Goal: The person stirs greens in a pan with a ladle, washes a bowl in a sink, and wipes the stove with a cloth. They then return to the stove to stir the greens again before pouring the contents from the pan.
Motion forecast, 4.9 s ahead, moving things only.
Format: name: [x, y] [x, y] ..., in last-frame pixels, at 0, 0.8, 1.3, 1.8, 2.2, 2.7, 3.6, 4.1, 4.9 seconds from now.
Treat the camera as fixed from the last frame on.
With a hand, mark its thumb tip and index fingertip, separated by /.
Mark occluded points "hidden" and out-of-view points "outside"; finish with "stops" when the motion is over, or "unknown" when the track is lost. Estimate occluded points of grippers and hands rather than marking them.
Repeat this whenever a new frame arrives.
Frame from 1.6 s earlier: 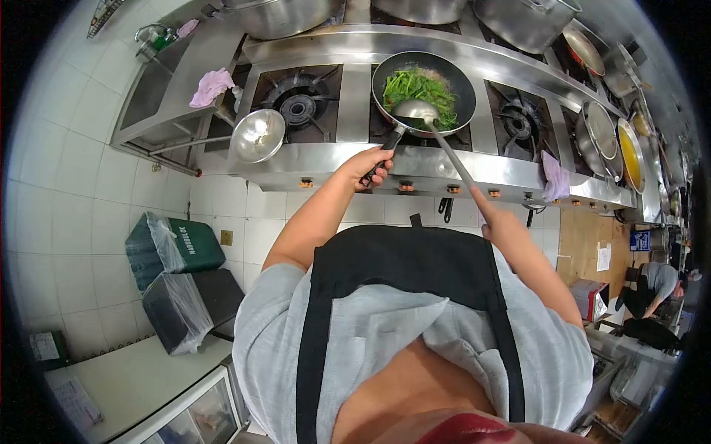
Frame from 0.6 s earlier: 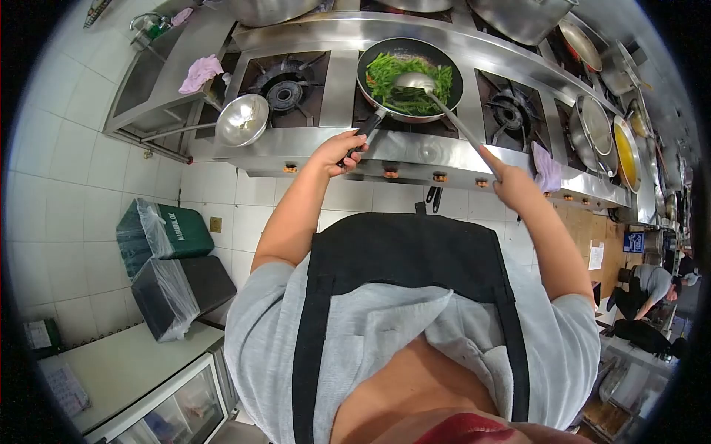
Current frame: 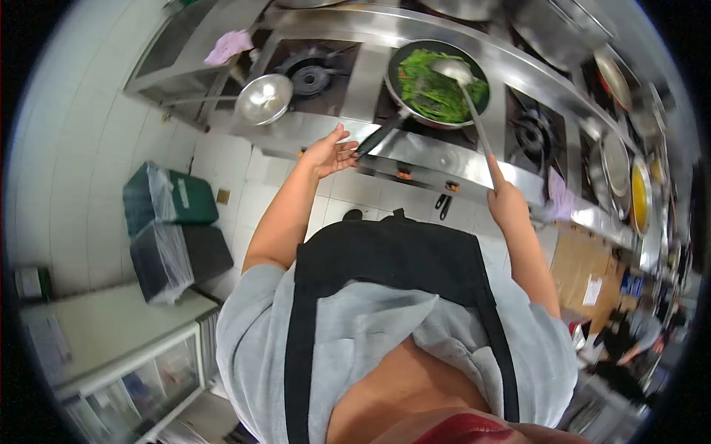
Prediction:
small steel bowl: [264, 99] [229, 114] [146, 103] [139, 62] [150, 38] [165, 26] [174, 29] stops
pink cloth: [229, 47] [229, 47] [229, 47] [200, 45] [207, 49] stops
gray sponge: hidden hidden hidden hidden [173, 3] [173, 3] [175, 14] [176, 20] hidden
left hand: [343, 122]/[352, 133] [223, 122]/[223, 119] [146, 119]/[145, 120] [135, 76]/[134, 77] [147, 47]/[145, 47] [166, 31]/[165, 31] [178, 26]/[181, 25] [181, 25]/[186, 20] [181, 28]/[186, 19]
right hand: [494, 191]/[494, 152] [231, 125]/[223, 104] [193, 60]/[194, 42] [180, 63]/[183, 51] [167, 47]/[175, 35] outside [177, 5]/[178, 5] [177, 23]/[181, 16] [184, 34]/[188, 34]

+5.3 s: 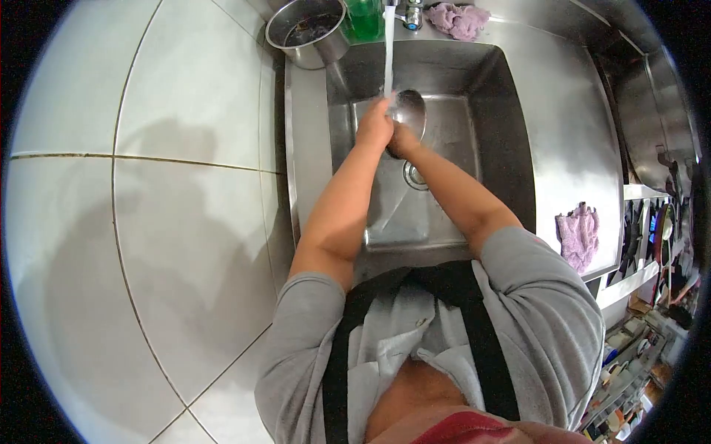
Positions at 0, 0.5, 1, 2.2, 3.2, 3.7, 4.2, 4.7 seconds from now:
small steel bowl: [407, 115] [408, 121] [411, 131] [389, 103] [400, 107] [396, 135] [405, 129] [401, 121]
gray sponge: hidden [392, 145] [415, 110] [408, 74] [412, 130] [352, 100] [317, 21] [317, 21]
left hand: [389, 113]/[392, 91] [385, 112]/[384, 94] [386, 117]/[392, 97] [382, 113]/[392, 117] [376, 105]/[380, 87] [379, 116]/[379, 105] [378, 116]/[376, 110] [371, 100]/[371, 90]
right hand: [382, 137]/[378, 125] [392, 142]/[382, 133] [420, 121]/[410, 117] [398, 74]/[414, 64] [408, 136]/[409, 121] [358, 100]/[341, 79] [354, 69]/[357, 65] [366, 94]/[358, 94]

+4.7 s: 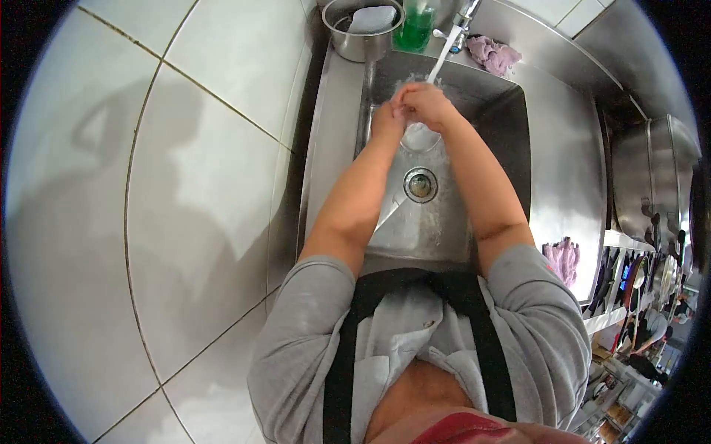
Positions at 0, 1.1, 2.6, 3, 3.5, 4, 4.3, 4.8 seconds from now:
small steel bowl: [420, 131] [420, 172] hidden [415, 233] [428, 237] [438, 251] [443, 263] [468, 288]
chrome faucet handle: [441, 34] [441, 34] [441, 34] [441, 34] [441, 36] [466, 50] [466, 50] hidden
left hand: [398, 105]/[400, 96] [440, 171]/[449, 165] [422, 248]/[428, 227] [416, 241]/[426, 221] [419, 246]/[435, 223] [426, 246]/[430, 240] [437, 257]/[442, 252] [461, 283]/[468, 279]
right hand: [401, 97]/[394, 95] [301, 177]/[308, 133] [294, 224]/[298, 175] [346, 83]/[362, 64] [440, 49]/[437, 39] [458, 167]/[452, 155] [553, 255]/[560, 241] [559, 276]/[572, 257]

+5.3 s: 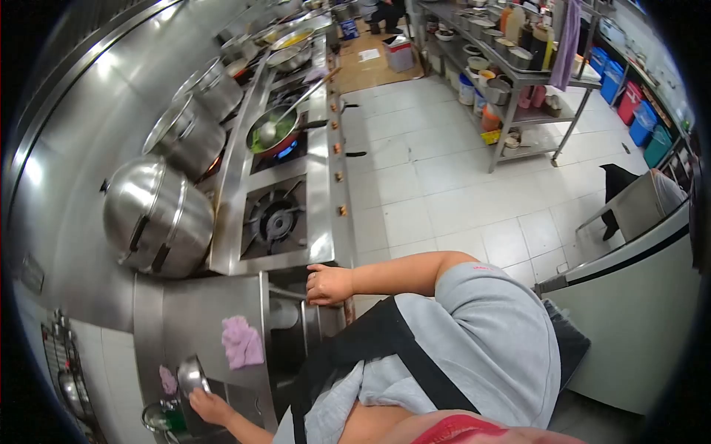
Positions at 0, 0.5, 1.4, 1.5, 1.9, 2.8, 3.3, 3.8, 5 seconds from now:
small steel bowl: [193, 380] [205, 156] [450, 54] [439, 42] outside outside hidden hidden hidden
lavender cloth: [315, 78] [315, 78] [315, 78] [315, 78] [315, 78] [315, 78] [315, 78] [315, 78] [287, 74]
left hand: [206, 389]/[205, 389] [197, 182]/[194, 184] [413, 94]/[411, 97] [403, 98]/[400, 100] [378, 92]/[375, 93] [381, 69]/[379, 72] [377, 61]/[375, 64] [365, 91]/[364, 94] [351, 105]/[356, 114]
right hand: [316, 301]/[314, 299] [415, 173]/[408, 162] [462, 68]/[463, 62] [452, 55]/[452, 48] [430, 3]/outside outside outside [354, 17]/[353, 19] [288, 72]/[280, 68]

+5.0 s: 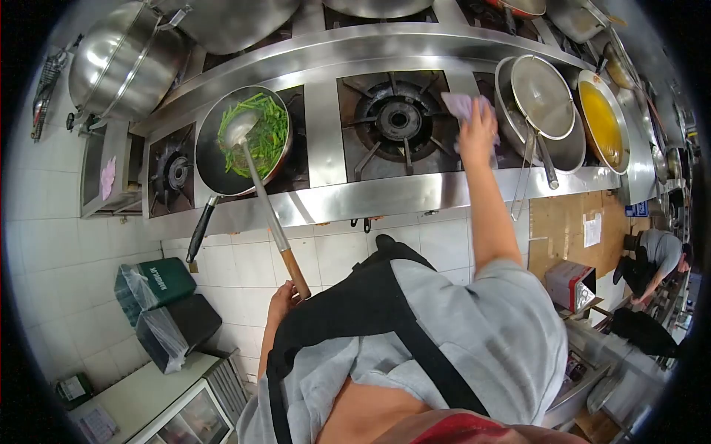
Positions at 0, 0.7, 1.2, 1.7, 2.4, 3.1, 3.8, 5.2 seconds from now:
lavender cloth: [467, 114] [418, 70] [360, 63] [302, 73] [327, 175] [186, 290] [143, 244] [207, 135]
left hand: [290, 280]/[295, 278] [290, 293]/[293, 291] [296, 328]/[299, 326] [310, 345]/[311, 345] [274, 336]/[275, 331] [198, 337]/[209, 325] [159, 291]/[162, 285] [146, 268]/[149, 264]
right hand: [468, 117]/[477, 97] [421, 72]/[414, 51] [363, 63]/[353, 58] [283, 87]/[274, 85] [322, 192]/[303, 182] [187, 289]/[173, 279] [146, 249]/[136, 233] [191, 132]/[201, 120]

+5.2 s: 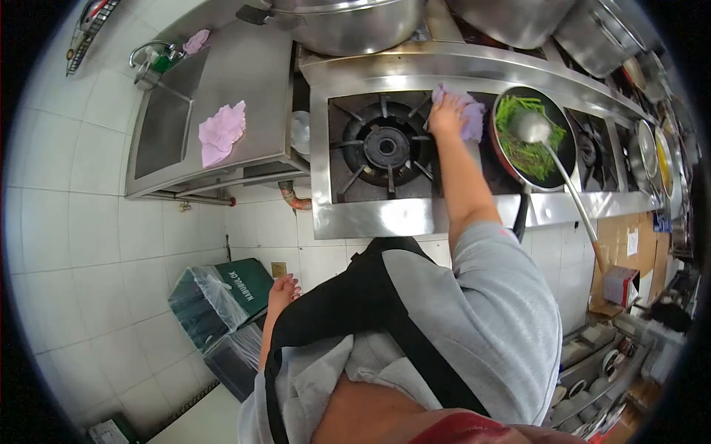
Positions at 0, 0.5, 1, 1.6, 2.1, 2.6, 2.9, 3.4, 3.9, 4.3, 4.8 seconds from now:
black frying pan: [533, 138] [533, 138] [533, 138] [533, 138] [533, 138] [533, 138] [538, 131] [528, 157] [527, 169] [543, 161] [532, 149]
long metal ladle with wooden handle: [564, 178] [564, 178] [564, 178] [564, 178] [564, 178] [564, 178] [567, 178] [587, 186] [618, 190] [632, 185] [565, 193]
lavender cloth: [462, 113] [434, 87] [317, 151] [489, 226] [590, 213] [590, 206] [600, 214] stops
leafy greens: [528, 139] [528, 139] [528, 139] [528, 139] [528, 139] [528, 139] [533, 130] [529, 147] [526, 160] [547, 138] [525, 144]
left hand: [290, 279]/[291, 273] [301, 325]/[299, 323] [297, 305]/[295, 300] [331, 299]/[335, 296] [462, 269]/[454, 268] [520, 214]/[516, 221] [529, 199]/[525, 204] [511, 231]/[504, 237] [509, 250]/[505, 246] [526, 250]/[525, 237] [515, 221]/[510, 223]
right hand: [438, 101]/[449, 93] [403, 82]/[415, 78] [306, 178]/[304, 166] [478, 243]/[480, 224] [583, 207]/[586, 197] [589, 199]/[588, 188] [584, 232]/[590, 214] [588, 266]/[593, 245] [603, 273]/[604, 256] [611, 266]/[614, 254] [578, 255]/[588, 230]

